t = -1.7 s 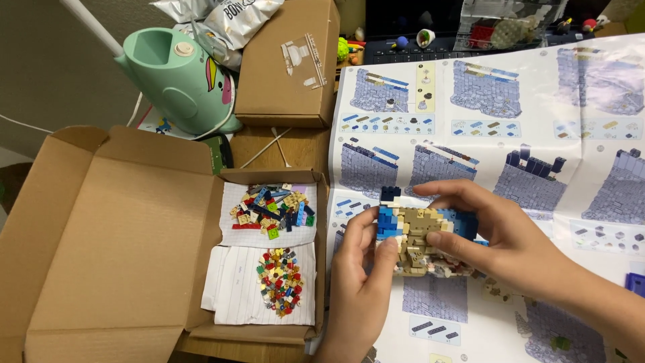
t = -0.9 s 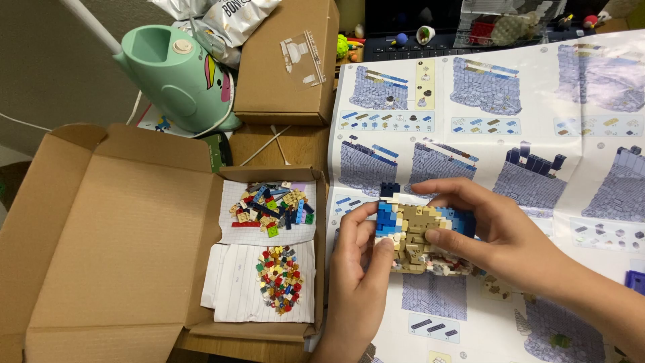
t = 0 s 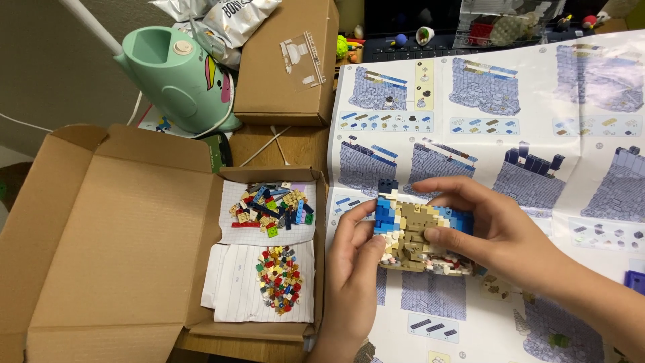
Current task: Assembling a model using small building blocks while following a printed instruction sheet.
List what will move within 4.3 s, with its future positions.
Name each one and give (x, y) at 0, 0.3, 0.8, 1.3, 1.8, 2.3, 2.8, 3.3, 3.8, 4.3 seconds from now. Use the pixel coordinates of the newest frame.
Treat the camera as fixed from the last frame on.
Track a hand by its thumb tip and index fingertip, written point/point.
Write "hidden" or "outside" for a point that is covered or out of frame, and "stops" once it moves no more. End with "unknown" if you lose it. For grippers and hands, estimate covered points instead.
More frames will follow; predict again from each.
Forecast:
partly built blue, tan and white block model: (422, 234) (423, 234) (422, 242) (423, 246) (414, 245) (405, 240) (410, 242) stops
left hand: (380, 236)/(380, 203) (378, 235)/(378, 203) (396, 235)/(396, 219) (404, 238)/(399, 229) (393, 238)/(392, 233) (386, 232)/(388, 233) (387, 238)/(388, 229) (395, 244)/(387, 228) (403, 242)/(391, 225) (406, 242)/(388, 222)
right hand: (430, 232)/(413, 189) (430, 232)/(416, 187) (424, 247)/(414, 192) (423, 251)/(415, 203) (426, 246)/(420, 235) (423, 238)/(410, 220) (470, 272)/(466, 263) (474, 281)/(470, 270) (475, 277)/(468, 271) (472, 277)/(464, 271)

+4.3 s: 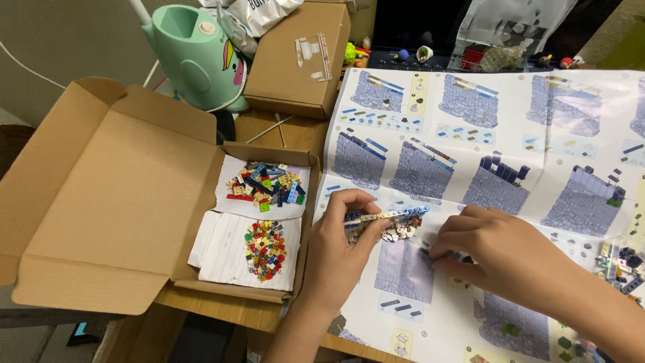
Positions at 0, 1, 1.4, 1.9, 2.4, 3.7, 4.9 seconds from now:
thin tan plate: (425, 251) (372, 216) (371, 212) (373, 214) (374, 216) hidden hidden
left hand: (384, 222)/(371, 202) (372, 225)/(376, 202) (371, 226)/(374, 207) (370, 224)/(372, 205) (370, 228)/(373, 203) (372, 226)/(367, 208) (375, 226)/(368, 219)
right hand: (440, 267)/(433, 262) (382, 218)/(383, 217) (384, 217)/(378, 216) (385, 223)/(377, 212) (381, 222)/(381, 216) (469, 265)/(453, 252) (469, 273)/(461, 268)

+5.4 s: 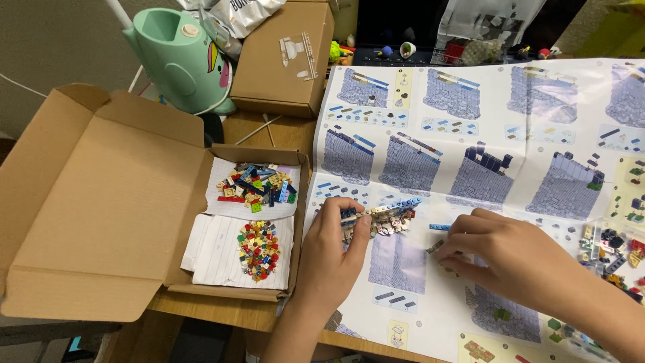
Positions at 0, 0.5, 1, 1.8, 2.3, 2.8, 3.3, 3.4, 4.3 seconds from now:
thin dark tan plate: (434, 247) (434, 247) (434, 247) (417, 243) (424, 227) (374, 210) stops
right hand: (448, 265)/(439, 260) (467, 256)/(454, 245) (447, 252)/(436, 240) (430, 249)/(430, 239) (436, 236)/(427, 225) (382, 214)/(377, 202) (378, 217)/(375, 208) stops

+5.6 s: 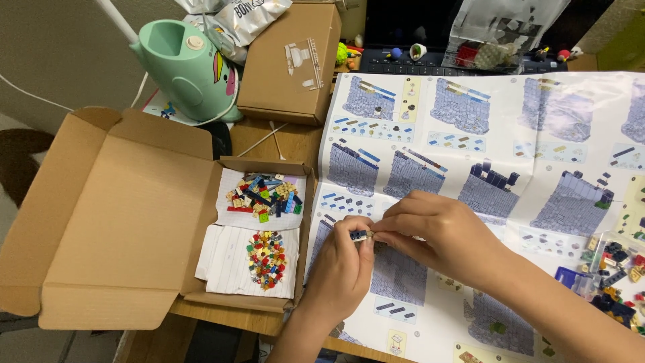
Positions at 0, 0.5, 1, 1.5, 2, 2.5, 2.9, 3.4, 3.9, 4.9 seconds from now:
partly built blue, tan and white block model: (373, 236) (373, 237) (383, 237) (389, 236) stops
right hand: (381, 241)/(372, 230) (380, 240)/(372, 230) (378, 243)/(373, 231) (383, 244)/(374, 227) (381, 242)/(387, 241) (393, 251)/(379, 228) (448, 248)/(432, 223) (467, 251)/(453, 232) (456, 254)/(452, 241) (460, 242)/(455, 231)

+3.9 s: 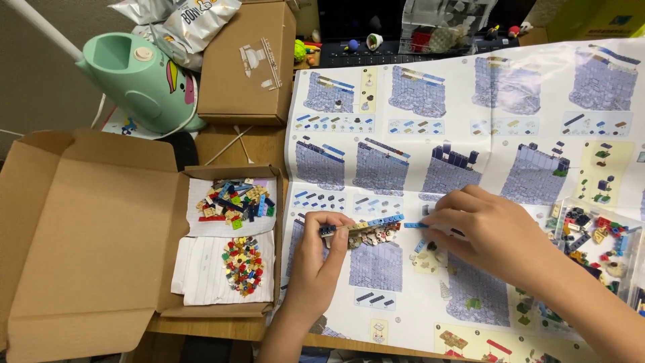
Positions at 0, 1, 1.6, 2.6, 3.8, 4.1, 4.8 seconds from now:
long light blue plate: (414, 225) (413, 215) (407, 205) (390, 219) (418, 223) stops
left hand: (342, 230)/(343, 228) (344, 230)/(348, 224) (351, 233)/(348, 225) (352, 234)/(349, 225) (352, 235)/(348, 225) (350, 232)/(345, 221) (346, 231)/(323, 207)
right hand: (431, 236)/(426, 224) (430, 224)/(424, 214) (421, 216)/(415, 203) (409, 229)/(401, 217) (430, 230)/(428, 220) (430, 229)/(428, 219) (428, 226)/(423, 213)

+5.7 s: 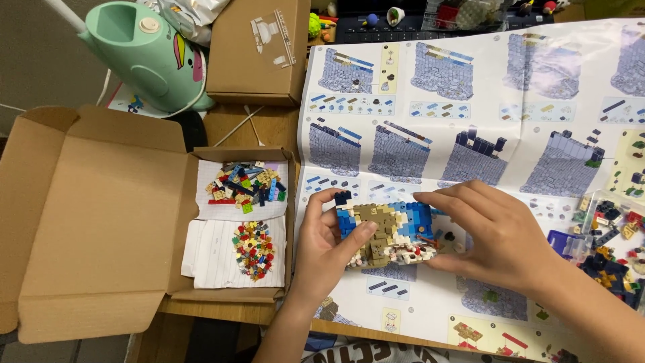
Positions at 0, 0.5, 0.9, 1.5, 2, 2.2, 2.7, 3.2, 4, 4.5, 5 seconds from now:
partly built blue, tan and white block model: (386, 233) (388, 234) (374, 220) (353, 211) (354, 213) (360, 217) (374, 233) (375, 233) (360, 220) (366, 224) (379, 232)
small light blue brick: (437, 236) (437, 236) (437, 236) (437, 236) (431, 231) (429, 215) (416, 217) (412, 221) hidden hidden hidden
left hand: (369, 227)/(345, 192) (372, 227)/(348, 194) (353, 219)/(333, 194) (340, 209)/(318, 182) (341, 209)/(318, 182) (346, 212)/(326, 188) (366, 224)/(357, 204) (369, 225)/(360, 205) (344, 214)/(331, 191) (351, 215)/(335, 192) (362, 220)/(336, 189)
right hand: (420, 263)/(420, 199) (423, 264)/(420, 194) (419, 260)/(416, 183) (467, 224)/(452, 218) (438, 239)/(437, 229) (439, 228)/(435, 219) (428, 221)/(421, 212) (423, 225)/(416, 218) (412, 228)/(413, 222) (446, 231)/(423, 193) (413, 267)/(406, 199)

